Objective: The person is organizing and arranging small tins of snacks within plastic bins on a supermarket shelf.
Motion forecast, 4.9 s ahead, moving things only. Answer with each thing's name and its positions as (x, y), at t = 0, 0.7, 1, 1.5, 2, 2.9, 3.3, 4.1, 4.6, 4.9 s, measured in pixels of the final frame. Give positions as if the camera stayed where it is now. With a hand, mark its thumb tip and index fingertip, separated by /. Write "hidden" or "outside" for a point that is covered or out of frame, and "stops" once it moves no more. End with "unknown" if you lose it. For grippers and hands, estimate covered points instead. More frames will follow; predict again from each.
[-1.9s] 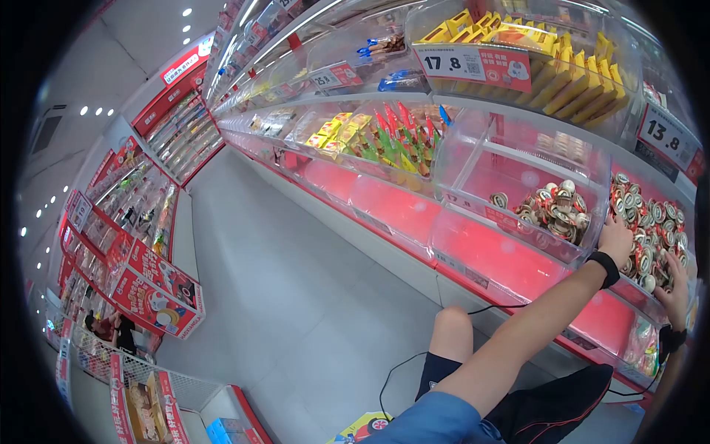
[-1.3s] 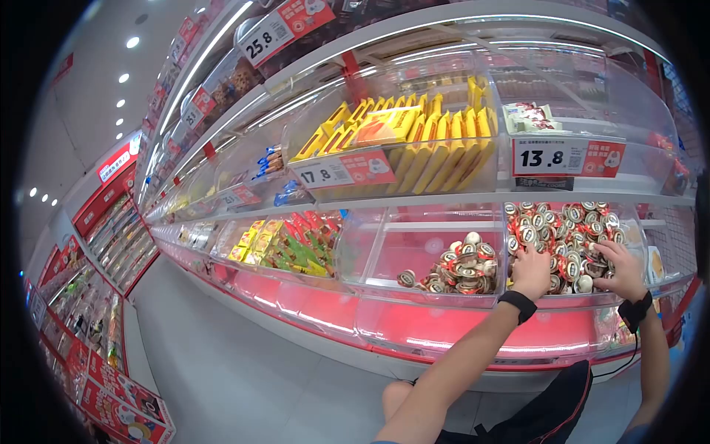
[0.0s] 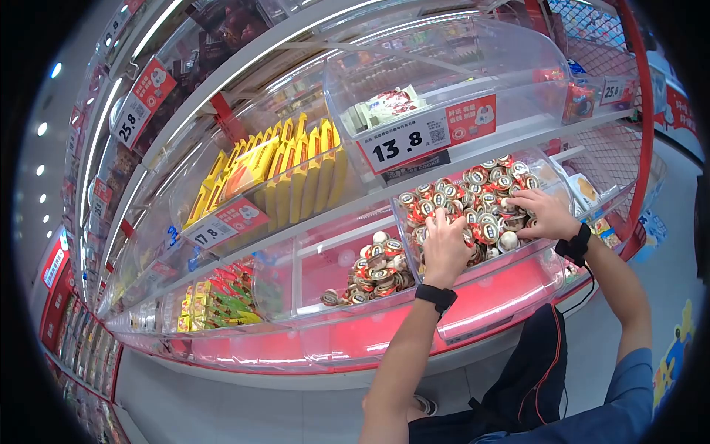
handful of small red and gold snack tins: (447, 228) (443, 230) (390, 262) (366, 265) (366, 265) (366, 265) (366, 265) hidden hidden hidden
left hand: (468, 246)/(462, 229) (451, 247)/(454, 236) (401, 270)/(396, 257) (378, 278)/(355, 246) (370, 276)/(355, 251) (371, 276)/(357, 253) (370, 277)/(358, 253) (367, 275)/(366, 247) (399, 277)/(392, 255) (390, 277)/(380, 257)

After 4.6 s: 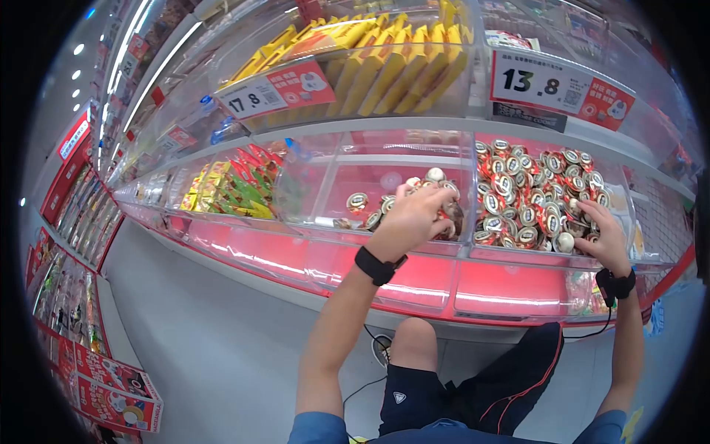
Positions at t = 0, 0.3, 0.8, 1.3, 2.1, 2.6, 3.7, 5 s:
left hand: (451, 226)/(452, 199) (440, 222)/(436, 195) (452, 234)/(449, 199) (431, 222)/(434, 202) (307, 275)/(212, 260) (405, 214)/(367, 165) (414, 217)/(380, 167) (420, 225)/(402, 178)

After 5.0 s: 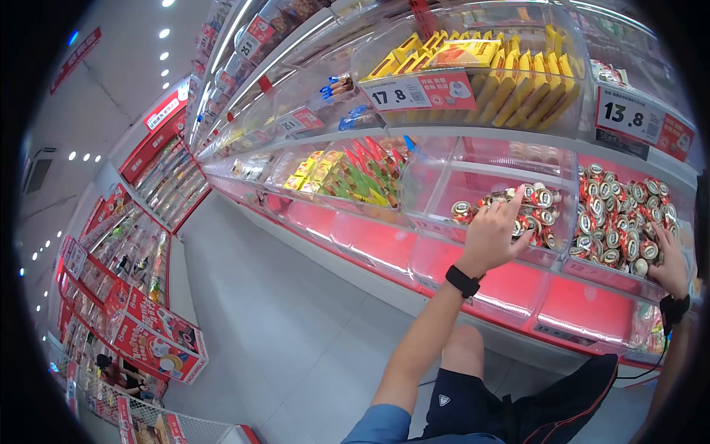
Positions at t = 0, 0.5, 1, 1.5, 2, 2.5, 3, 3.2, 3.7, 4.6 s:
handful of small red and gold snack tins: hidden hidden (661, 257) (660, 247) (665, 240) (670, 246) (534, 198) (513, 187) (518, 203) hidden
left hand: (528, 231)/(519, 186) (567, 240)/(571, 234) (624, 275)/(616, 225) (621, 269)/(600, 230) (620, 268)/(600, 232) (622, 263)/(600, 226) (624, 262)/(622, 240) (623, 261)/(613, 240) (624, 254)/(615, 241) (617, 279)/(602, 229)
right hand: (652, 266)/(656, 222) (652, 260)/(663, 231) (649, 276)/(658, 239) (652, 266)/(657, 231) (663, 249)/(665, 216) (665, 254)/(662, 236) (545, 210)/(521, 210) (526, 198)/(501, 198) (534, 228)/(513, 192) (635, 218)/(629, 183)

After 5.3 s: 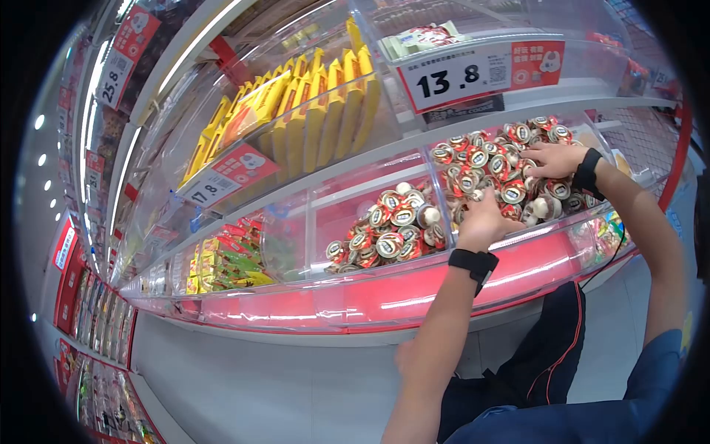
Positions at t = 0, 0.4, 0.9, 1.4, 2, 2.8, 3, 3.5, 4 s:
handful of small red and gold snack tins: hidden hidden hidden hidden hidden (493, 203) (505, 204) (364, 214) (352, 238)
left hand: (520, 233)/(487, 191) (519, 225)/(498, 192) (504, 200)/(492, 188) (516, 206)/(503, 199) (519, 213)/(502, 208) (523, 211)/(504, 200) (526, 208)/(512, 193) (381, 204)/(366, 199) (349, 221)/(337, 214)
right hand: (528, 176)/(523, 154) (538, 195)/(522, 160) (545, 212)/(535, 180) (545, 217)/(539, 186) (547, 212)/(541, 186) (545, 208)/(540, 185) (545, 209)/(541, 185) (545, 209)/(540, 185) (547, 214)/(536, 163)

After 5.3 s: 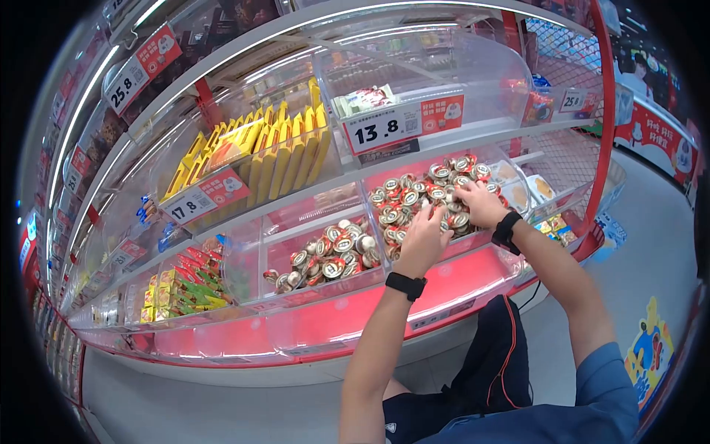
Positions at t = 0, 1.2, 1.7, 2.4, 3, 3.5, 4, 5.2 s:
handful of small red and gold snack tins: hidden (437, 210) (377, 228) hidden hidden hidden hidden hidden
handful of small red and gold snack tins: hidden hidden (464, 203) (458, 209) (463, 193) (451, 196) (419, 218) hidden
left hand: (448, 228)/(443, 212) (446, 223)/(443, 211) (394, 239)/(389, 223) (325, 256)/(310, 231) (315, 263)/(303, 254) (310, 264)/(299, 256) (311, 264)/(299, 260) (359, 259)/(362, 247)
right hand: (465, 210)/(454, 197) (466, 212)/(455, 201) (467, 222)/(455, 202) (463, 230)/(450, 211) (469, 203)/(463, 200) (457, 208)/(450, 206) (424, 229)/(412, 229) (449, 201)/(424, 175)

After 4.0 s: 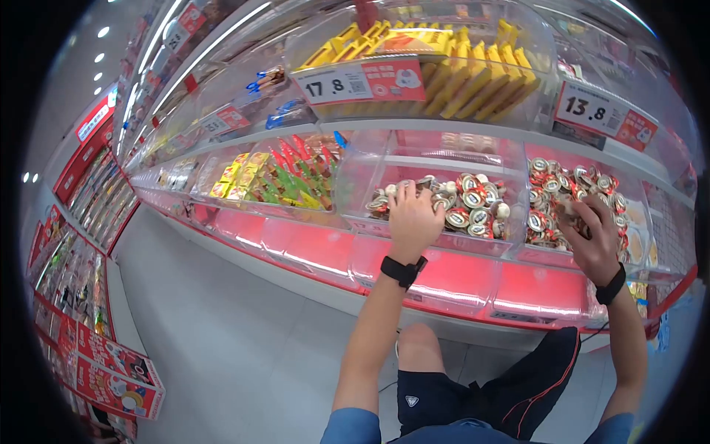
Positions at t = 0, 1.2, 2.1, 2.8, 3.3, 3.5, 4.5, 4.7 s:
handful of small red and gold snack tins: hidden hidden (547, 176) (580, 201) (490, 184) (483, 195) hidden hidden
left hand: (439, 204)/(427, 195) (511, 228)/(520, 218) (558, 238)/(550, 230) (522, 259)/(518, 258) (444, 227)/(446, 228) (431, 228)/(433, 228) (466, 205)/(449, 185) (452, 201)/(436, 177)
right hand: (575, 231)/(570, 225) (591, 213)/(582, 175) (555, 191)/(543, 178) (580, 217)/(577, 208) (502, 205)/(489, 191) (496, 220)/(471, 170) (556, 239)/(540, 183) (555, 235)/(535, 184)

